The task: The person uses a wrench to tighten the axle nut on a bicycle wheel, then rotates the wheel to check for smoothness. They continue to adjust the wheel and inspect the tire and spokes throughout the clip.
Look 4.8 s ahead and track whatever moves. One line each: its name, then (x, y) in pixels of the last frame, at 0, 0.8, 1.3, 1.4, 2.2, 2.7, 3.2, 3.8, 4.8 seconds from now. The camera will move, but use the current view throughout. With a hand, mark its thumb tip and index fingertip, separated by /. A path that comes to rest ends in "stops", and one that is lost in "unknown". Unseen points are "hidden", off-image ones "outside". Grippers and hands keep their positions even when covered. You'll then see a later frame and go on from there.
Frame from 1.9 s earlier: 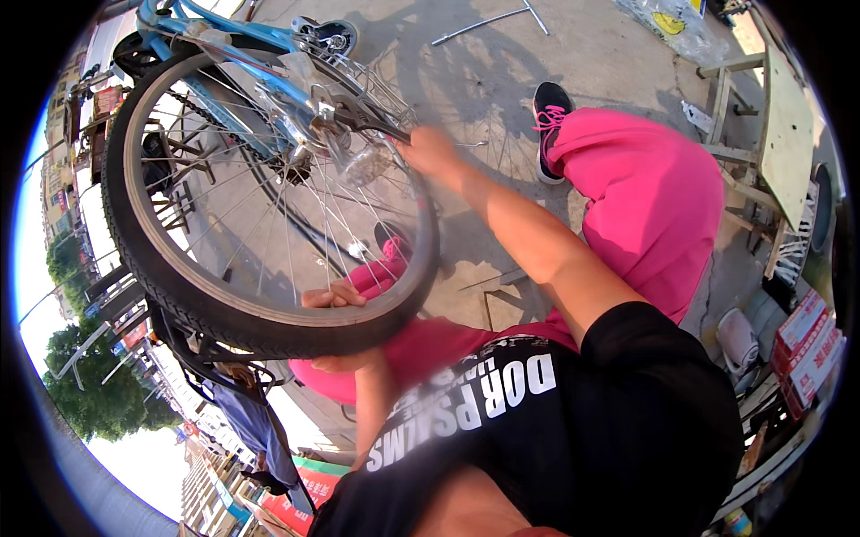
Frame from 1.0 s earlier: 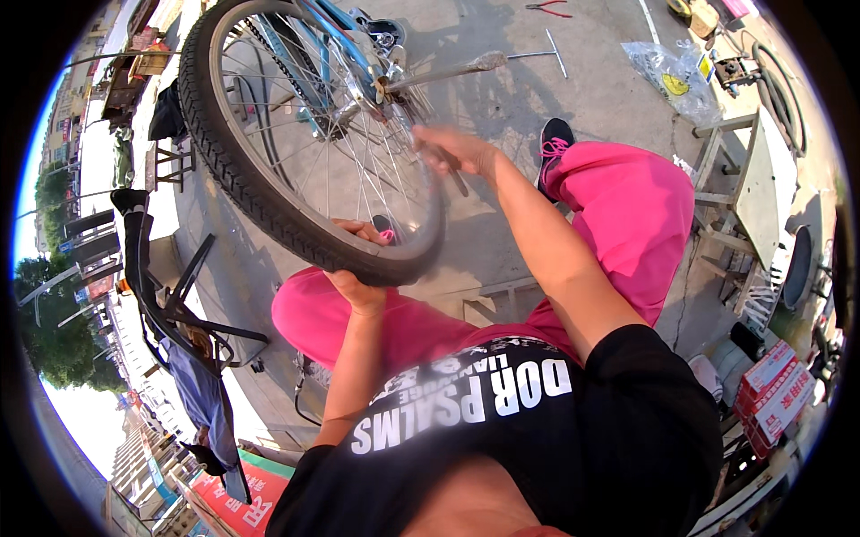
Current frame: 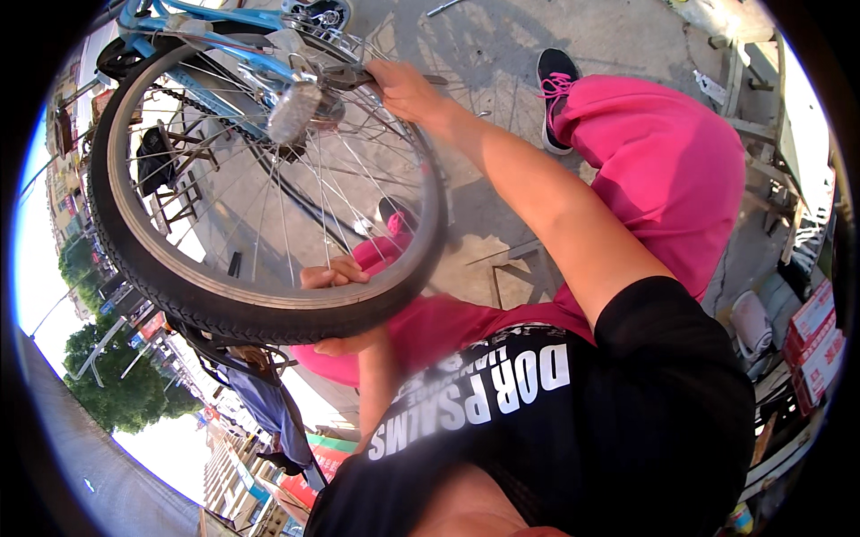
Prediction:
black adjustable wrench: (365, 77) (343, 52) (345, 58) (351, 48) (390, 65) (414, 77) (416, 85) (484, 98) (518, 227)
blue bicycle's rear wheel: (273, 168) (271, 159) (257, 163) (249, 159) (252, 180) (251, 178) (250, 190) (269, 194) (268, 183)
left hand: (319, 361)/(331, 272) (323, 367)/(335, 278) (324, 368)/(336, 280) (330, 365)/(341, 279) (367, 340)/(372, 275) (362, 330)/(367, 261) (356, 323)/(362, 253) (364, 311)/(363, 243) (430, 300)/(414, 240)
right hand: (373, 83)/(371, 76) (338, 65)/(332, 51) (345, 52)/(338, 45) (350, 39)/(345, 35) (388, 62)/(388, 58) (415, 88)/(428, 85) (430, 108)/(447, 106) (490, 118)/(499, 119) (517, 269)/(527, 273)

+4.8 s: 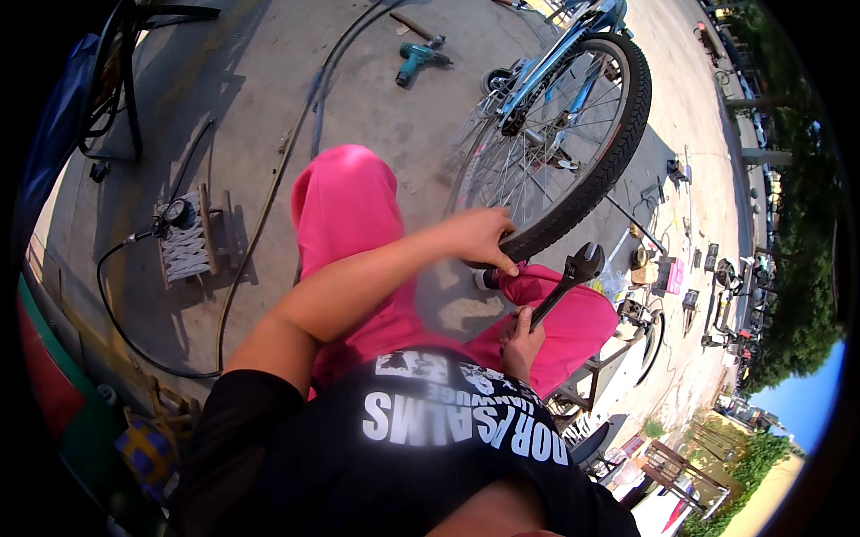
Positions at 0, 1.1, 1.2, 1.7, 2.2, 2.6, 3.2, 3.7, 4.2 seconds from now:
black adjustable wrench: (558, 291) (513, 70) (520, 70) (525, 77) (516, 79) (513, 77) (466, 78) (434, 123) (452, 130)
blue bicycle's rear wheel: (554, 148) (571, 138) (572, 137) (573, 133) (571, 140) (572, 140) (568, 146) (567, 152) (568, 155)
left hand: (515, 278)/(506, 243) (498, 81)/(488, 79) (503, 80)/(497, 79) (510, 87)/(512, 85) (510, 85)/(500, 84) (509, 87)/(501, 84) (481, 78)/(470, 93) (459, 119)/(452, 117) (466, 124)/(458, 125)
right hand: (527, 307)/(514, 315) (548, 193)/(568, 180) (547, 197)/(569, 183) (547, 200)/(572, 185) (543, 202)/(571, 186) (548, 198)/(571, 186) (544, 202)/(567, 188) stops

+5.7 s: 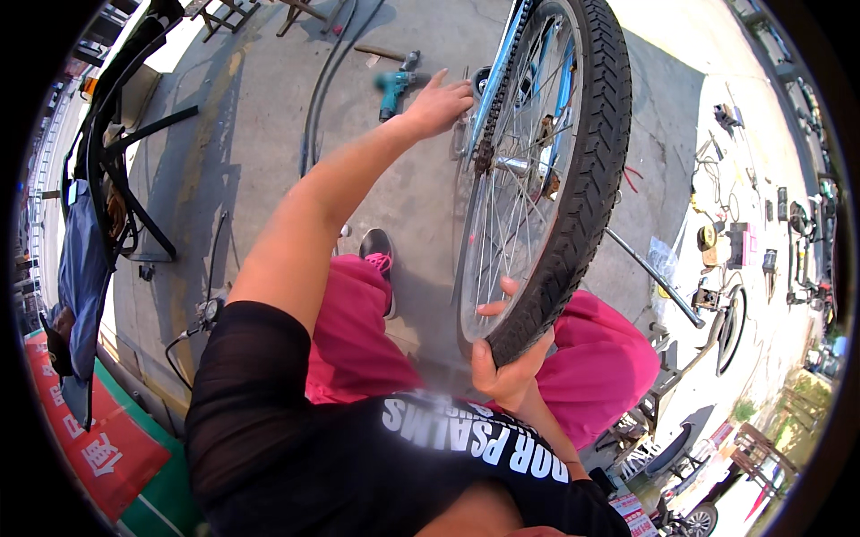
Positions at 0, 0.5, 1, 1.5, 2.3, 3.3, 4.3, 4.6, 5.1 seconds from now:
black adjustable wrench: (462, 114) (429, 80) (434, 191) (448, 155) (424, 84) (463, 121) (437, 169) (456, 148) (413, 107)
blue bicycle's rear wheel: (540, 172) (524, 183) (520, 186) (531, 176) (521, 178) (539, 172) (529, 179) (537, 169) (520, 164)
left hand: (456, 111)/(467, 105) (422, 126)/(428, 121) (434, 209)/(429, 196) (447, 162)/(447, 155) (426, 131)/(433, 121) (467, 113)/(466, 108) (433, 199)/(430, 195) (449, 153)/(449, 143) (392, 99)/(390, 100)
right hand: (476, 341)/(534, 291) (461, 320)/(516, 277) (464, 313)/(518, 278) (469, 343)/(520, 297) (466, 317)/(513, 284) (467, 351)/(503, 301) (467, 331)/(512, 289) (455, 351)/(489, 311) (448, 337)/(470, 303)

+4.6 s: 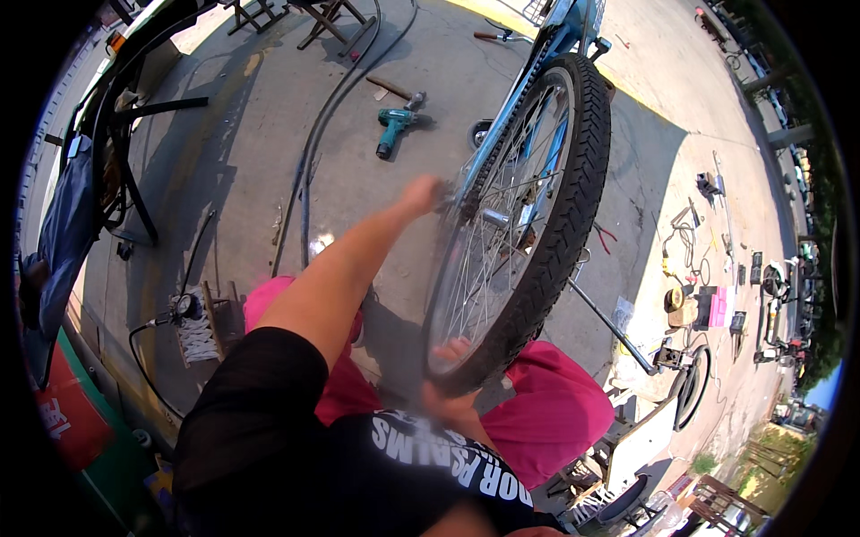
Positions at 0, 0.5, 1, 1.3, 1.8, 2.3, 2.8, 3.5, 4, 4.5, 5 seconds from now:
black adjustable wrench: (445, 192) (413, 147) (382, 183) (368, 220) hidden hidden hidden hidden (400, 221) (344, 299) (355, 373)
silver T-handle socket wrench: (565, 256) (565, 256) (565, 256) (565, 256) (565, 256) (565, 256) (551, 242) (529, 319) (491, 335) (443, 353) (469, 338)
blue bicycle's rear wheel: (517, 223) (503, 216) (499, 219) (482, 212) stops
left hand: (437, 196)/(439, 186) (395, 136)/(393, 136) (378, 192)/(374, 188) (372, 226)/(363, 249) (385, 187)/(397, 205) (400, 216)/(414, 217) (410, 214)/(421, 230) (426, 202)/(439, 222) (409, 213)/(418, 235) (355, 282)/(369, 304) (369, 383)/(392, 380)
right hand: (419, 382)/(456, 347) (415, 367)/(439, 338) (423, 357)/(470, 325) (507, 321)/(513, 309) (532, 294)/(535, 294) (551, 265)/(559, 248) (547, 257)/(553, 242) (530, 277)/(530, 279) (485, 329)/(486, 331) (454, 350)/(453, 350) (456, 352)/(457, 345)

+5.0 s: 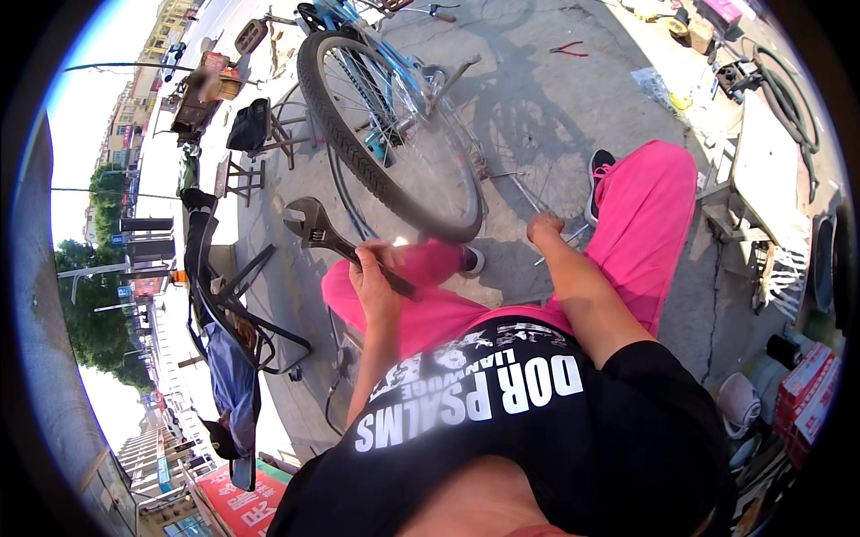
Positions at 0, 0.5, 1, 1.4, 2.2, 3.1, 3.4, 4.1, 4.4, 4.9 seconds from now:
black adjustable wrench: (347, 248) (411, 237) (494, 207) (482, 162) (457, 140) (471, 145) (490, 143) (495, 144) (470, 152) (464, 141)
blue bicycle's rear wheel: (395, 134) (395, 134) (395, 134) (397, 130) (395, 132) (382, 126) (377, 121) (376, 127) (389, 130) (396, 132)
left hand: (359, 249)/(385, 244) (421, 234)/(449, 219) (340, 153)/(308, 147) (360, 131)/(348, 127) (332, 122)/(347, 128) (346, 123)/(357, 132) (371, 141)/(376, 153) (372, 146)/(380, 156) (342, 124)/(353, 131) (333, 117)/(345, 120)
right hand: (534, 229)/(535, 225) (455, 254)/(458, 297) (491, 219)/(495, 216) (472, 149)/(475, 156) (451, 121)/(448, 142) (474, 158)/(481, 159) (481, 143)/(484, 143) (494, 152)/(506, 159) (470, 161)/(478, 167) (466, 158)/(472, 164)

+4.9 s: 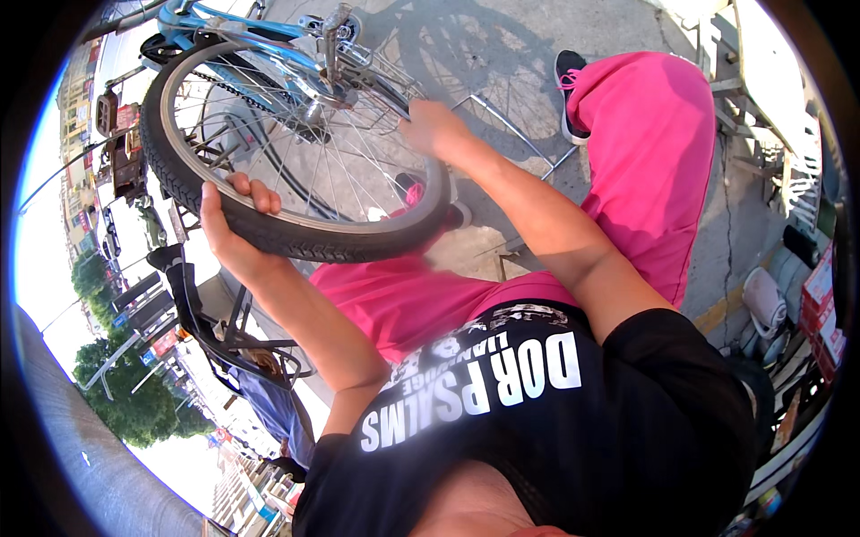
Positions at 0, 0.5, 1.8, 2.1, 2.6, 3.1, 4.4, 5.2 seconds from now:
black adjustable wrench: (392, 102) (375, 89) (388, 91) (368, 94) (374, 67) (368, 56) (467, 97) (361, 215)
blue bicycle's rear wheel: (298, 141) (296, 142) (288, 118) (282, 114) (263, 109) (257, 107) (259, 130) (287, 159)
left hand: (205, 189)/(223, 177) (209, 188)/(227, 179) (215, 205)/(242, 190) (207, 201)/(232, 183) (229, 215)/(250, 196) (242, 207)/(268, 197) (258, 201)/(278, 197) (228, 185)/(258, 141)
right hand: (402, 123)/(413, 124) (378, 117)/(396, 120) (407, 108)/(407, 100) (399, 106)/(402, 97) (386, 76)/(384, 70) (391, 66)/(380, 61) (503, 131)/(510, 125) (535, 250)/(545, 247)

